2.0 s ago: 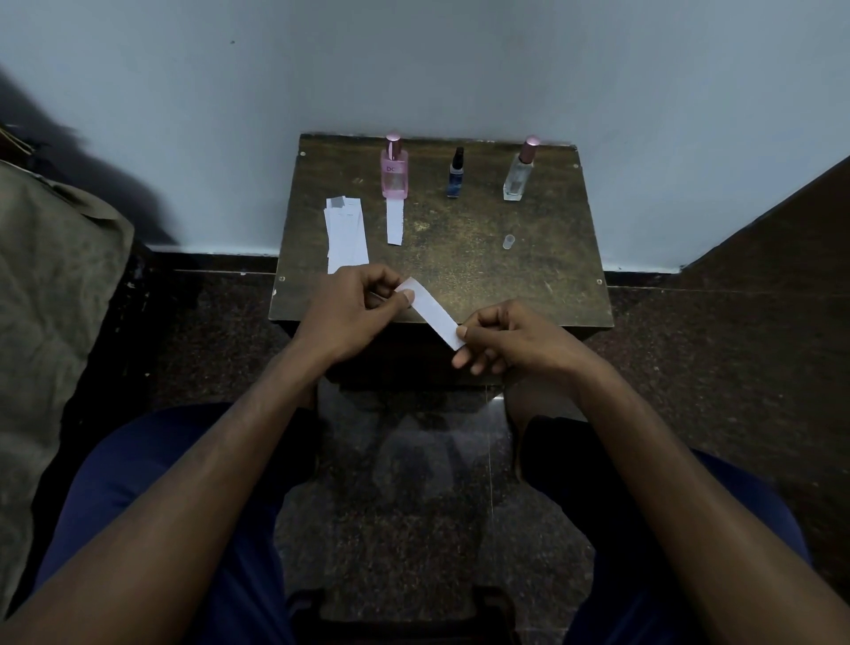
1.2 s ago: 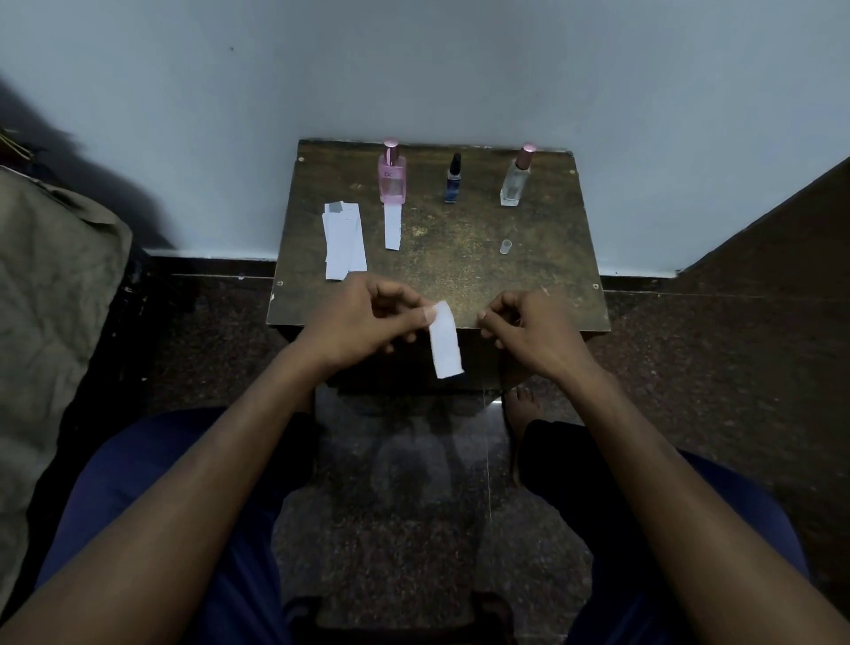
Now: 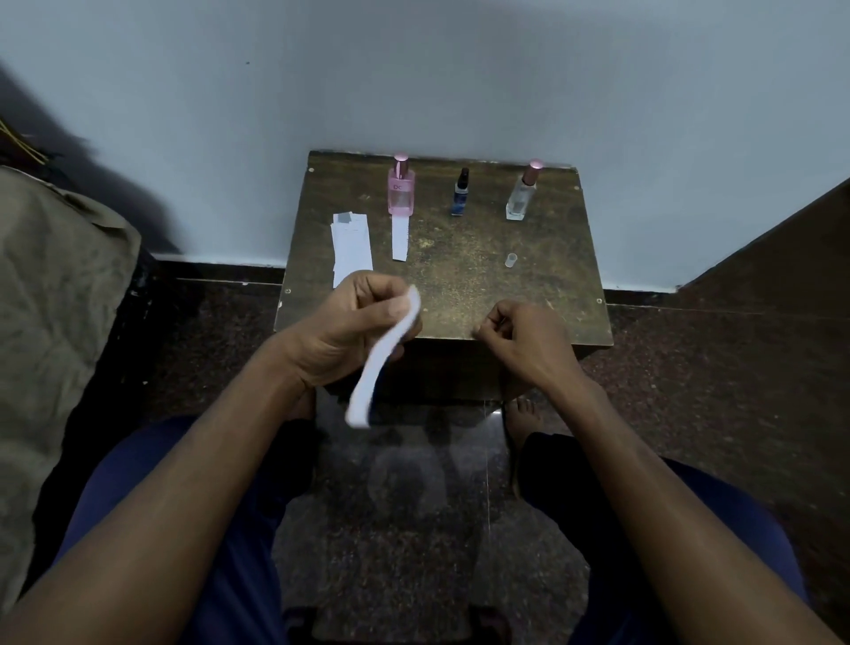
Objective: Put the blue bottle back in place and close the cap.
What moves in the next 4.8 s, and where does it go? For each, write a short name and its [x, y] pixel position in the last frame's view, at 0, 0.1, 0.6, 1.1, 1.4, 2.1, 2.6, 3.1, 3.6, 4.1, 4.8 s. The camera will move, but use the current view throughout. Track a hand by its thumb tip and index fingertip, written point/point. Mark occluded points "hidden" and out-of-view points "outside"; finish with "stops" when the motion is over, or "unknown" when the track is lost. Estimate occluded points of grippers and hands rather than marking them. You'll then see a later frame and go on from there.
white paper strip: [377, 355] [448, 332] [436, 366] [427, 329] [430, 333] [457, 270] [458, 258] stops
small blue spray bottle: [460, 195] [460, 195] [460, 195] [460, 195] [460, 195] [460, 195] [460, 195] [459, 189] [468, 189] [462, 215] [465, 199]
small clear plastic cap: [510, 261] [510, 261] [510, 261] [510, 261] [510, 261] [510, 255] [496, 221] [474, 166] [484, 155] [469, 198] [466, 175]
left hand: [429, 311]/[413, 319] [431, 322]/[429, 326] [423, 335]/[414, 338] [420, 309]/[414, 309] [420, 298]/[419, 295] [450, 236]/[445, 232] [450, 229]/[446, 222] [469, 187]/[458, 162] [474, 195]/[474, 174] [465, 222]/[469, 208] [465, 201]/[463, 178]
right hand: [475, 327]/[487, 336] [477, 326]/[488, 336] [475, 327]/[489, 338] [471, 327]/[484, 337] [483, 312]/[491, 320] [508, 256]/[509, 255] [494, 230]/[493, 214] [481, 172]/[480, 160] [495, 155]/[496, 152] [478, 194]/[479, 191] [464, 215]/[472, 193]

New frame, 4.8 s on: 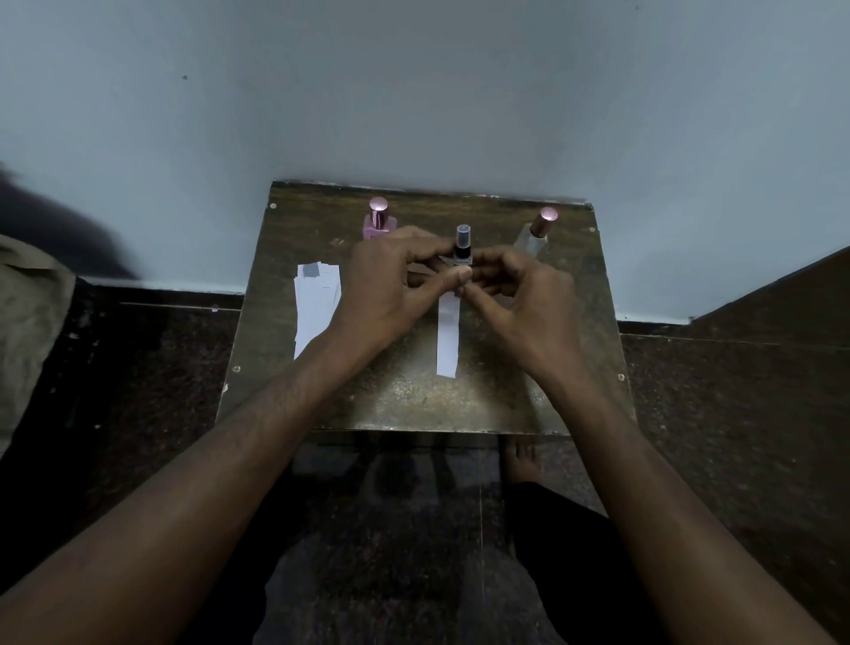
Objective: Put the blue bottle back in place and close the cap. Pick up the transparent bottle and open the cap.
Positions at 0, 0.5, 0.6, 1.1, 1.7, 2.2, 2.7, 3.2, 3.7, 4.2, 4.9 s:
white paper strip: [448, 335] [450, 334] [449, 329] [451, 294] [450, 291] [446, 293] stops
small blue spray bottle: [461, 261] [479, 270] [478, 268] [467, 243] [456, 246] [452, 246] stops
small clear plastic cap: [464, 235] [490, 247] [489, 245] [478, 222] [464, 228] [457, 229] stops
transparent glass bottle: [530, 242] [530, 242] [530, 242] [530, 242] [530, 242] [530, 242] [530, 242] [524, 240] [526, 255] [513, 292] [520, 293]
metallic pink bottle cap: [543, 221] [543, 221] [543, 221] [543, 221] [543, 221] [543, 221] [543, 221] [539, 215] [539, 228] [525, 268] [532, 268]
left hand: [461, 267]/[459, 235] [443, 313]/[443, 290] [440, 307]/[442, 286] [445, 271]/[443, 251] [441, 268]/[436, 259] [436, 270]/[431, 264] [431, 272]/[425, 275] [509, 331]/[472, 354] [517, 329]/[501, 335] [504, 315]/[491, 274] [431, 280]/[429, 260]
right hand: [460, 283]/[470, 252] [476, 286]/[483, 262] [474, 285]/[482, 260] [466, 259]/[471, 241] [466, 262]/[464, 241] [459, 260]/[457, 240] [456, 260]/[459, 236] [503, 243]/[542, 211] [515, 250]/[535, 236] [501, 292]/[523, 266] [506, 304]/[544, 253]

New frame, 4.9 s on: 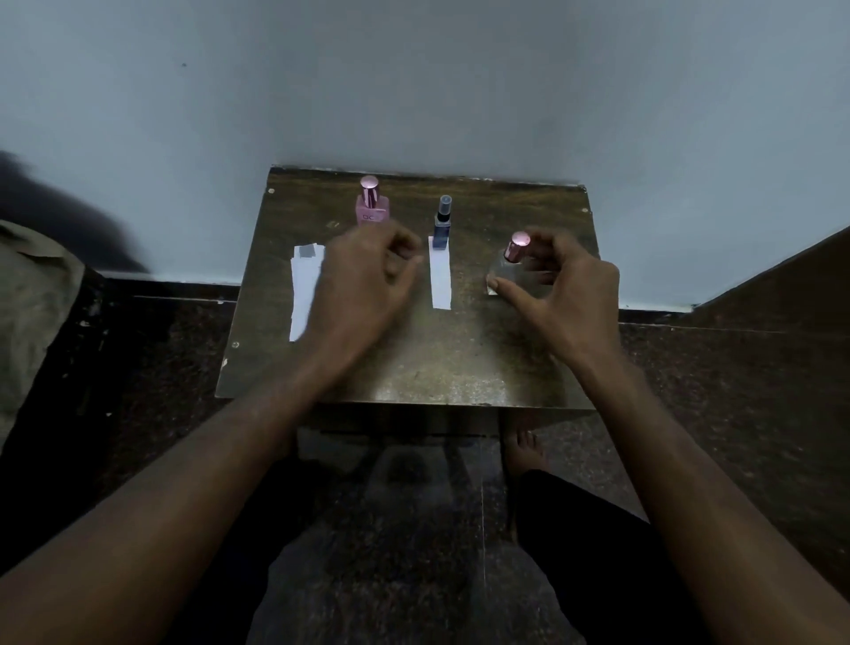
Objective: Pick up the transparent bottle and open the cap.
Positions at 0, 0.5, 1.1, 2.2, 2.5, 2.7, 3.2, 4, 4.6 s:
white paper strip: hidden hidden hidden [318, 272] [353, 274] [337, 285] [431, 279] [466, 303] [472, 306]
white paper strip: hidden hidden [306, 298] [286, 312] [299, 290] [300, 291] [285, 295] [312, 305] [357, 321]
left hand: [416, 259]/[414, 240] [317, 304]/[287, 312] [292, 299]/[279, 297] [302, 273]/[318, 277] [320, 287]/[316, 287] [324, 282]/[326, 284] [293, 268]/[293, 265] [322, 275]/[316, 267] [354, 292]/[354, 287]
right hand: [491, 282]/[529, 231] [413, 313]/[417, 296] [290, 343]/[312, 312] [308, 304]/[336, 302] [336, 274]/[360, 268] [324, 311]/[333, 286] [414, 280]/[413, 273] [440, 324]/[459, 292] [354, 299]/[364, 302]

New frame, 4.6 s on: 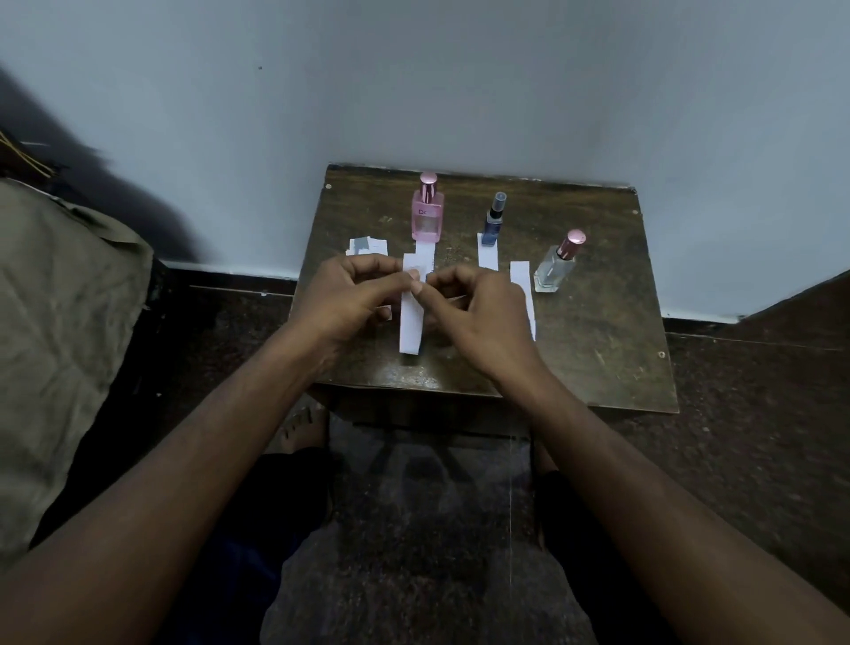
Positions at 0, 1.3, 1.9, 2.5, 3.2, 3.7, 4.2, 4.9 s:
transparent glass bottle: [552, 270] [552, 270] [552, 270] [539, 265] [560, 287] [561, 281] stops
metallic pink bottle cap: [571, 243] [571, 243] [571, 243] [555, 239] [576, 262] [578, 256] [607, 272] [604, 288]
white paper strip: [523, 295] [523, 295] [517, 296] [510, 296] [519, 324] stops
white paper strip: [413, 305] [357, 279] [358, 283] stops
left hand: [412, 277]/[411, 273] [357, 282]/[342, 281] [389, 253]/[381, 257] [527, 296]/[512, 255] [544, 294]/[534, 265] [563, 277]/[555, 256] [563, 289]/[544, 229] [531, 285]/[521, 256]
right hand: [414, 282]/[421, 286] [379, 264]/[381, 265] [459, 269]/[459, 266] [529, 276]/[551, 240] [560, 281]/[583, 246] [571, 270]/[578, 252] [599, 277]/[603, 273] [595, 294]/[615, 265]

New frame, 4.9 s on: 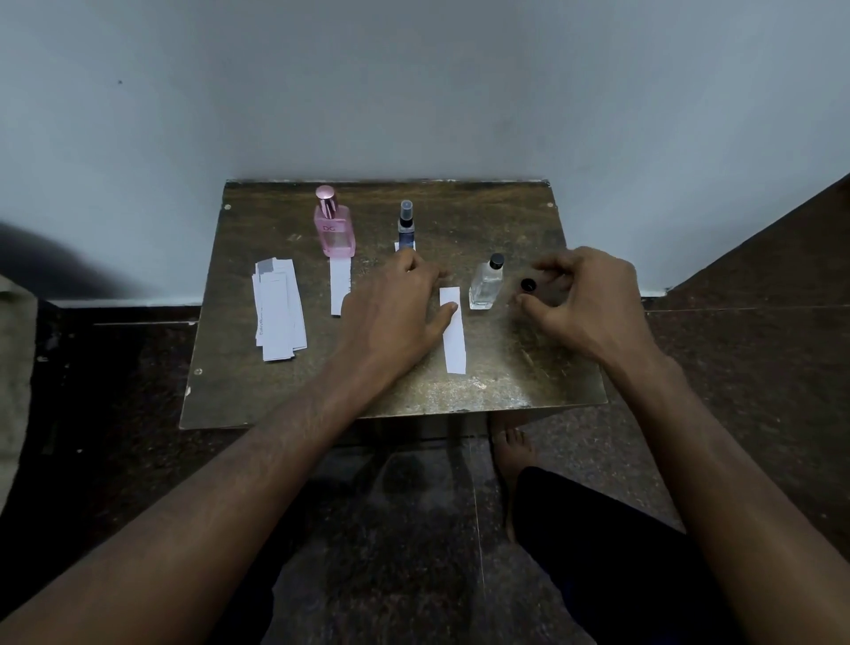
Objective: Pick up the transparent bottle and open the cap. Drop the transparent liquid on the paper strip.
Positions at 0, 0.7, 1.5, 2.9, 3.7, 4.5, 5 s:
transparent glass bottle: [486, 286] [513, 271] [496, 324] [414, 531] [432, 534] [456, 575] [464, 594]
metallic pink bottle cap: [526, 290] hidden hidden [523, 393] stops
white paper strip: [453, 331] [455, 337] [441, 358] [350, 501] [356, 503] [343, 497] [335, 494]
left hand: [453, 295]/[441, 266] [456, 301]/[442, 281] [425, 318]/[416, 319] [292, 463]/[282, 470] [307, 463]/[297, 461] [287, 454]/[279, 449] [285, 452]/[281, 448]
right hand: [518, 296]/[535, 265] [504, 264]/[519, 260] [489, 284]/[476, 280] [396, 536]/[380, 487] [416, 518]/[403, 483] [434, 549]/[420, 516] [436, 572]/[422, 528]

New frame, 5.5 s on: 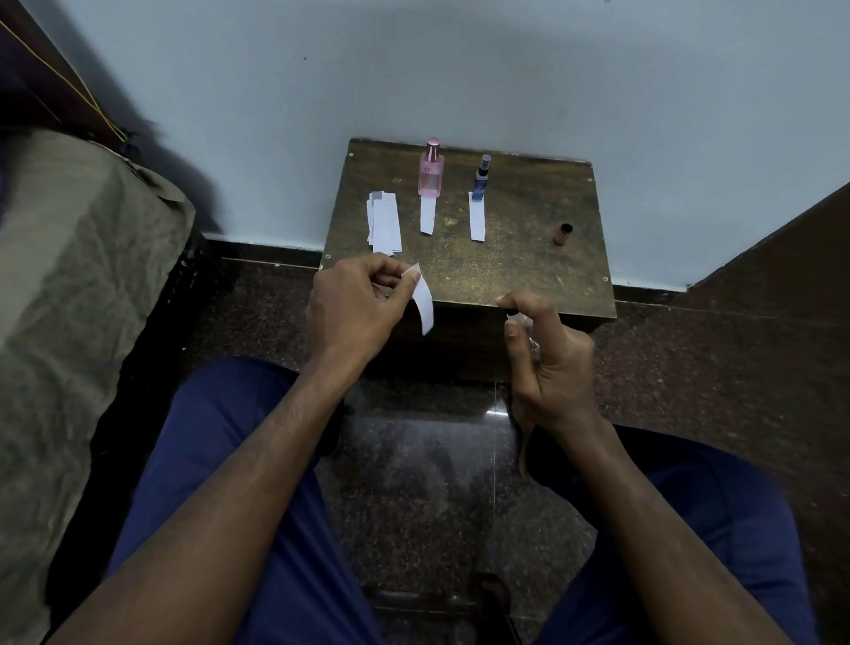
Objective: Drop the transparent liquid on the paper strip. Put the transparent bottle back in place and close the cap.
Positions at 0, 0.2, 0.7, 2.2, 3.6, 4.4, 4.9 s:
transparent glass bottle: [527, 335] [522, 335] [514, 326] [547, 182] [538, 171] stops
white paper strip: [424, 299] [427, 304] [437, 303] [472, 339] [463, 255] [468, 279] [466, 241]
left hand: [415, 262]/[405, 266] [414, 264]/[405, 268] [429, 275]/[422, 277] [478, 310]/[473, 310] [467, 256]/[462, 258] [457, 254]/[455, 256] [449, 232]/[450, 231]
right hand: [515, 318]/[508, 298] [505, 324]/[511, 293] [479, 329]/[525, 304] [535, 187]/[561, 168] [523, 231]/[522, 243] [493, 277]/[496, 264] [480, 272]/[507, 240]

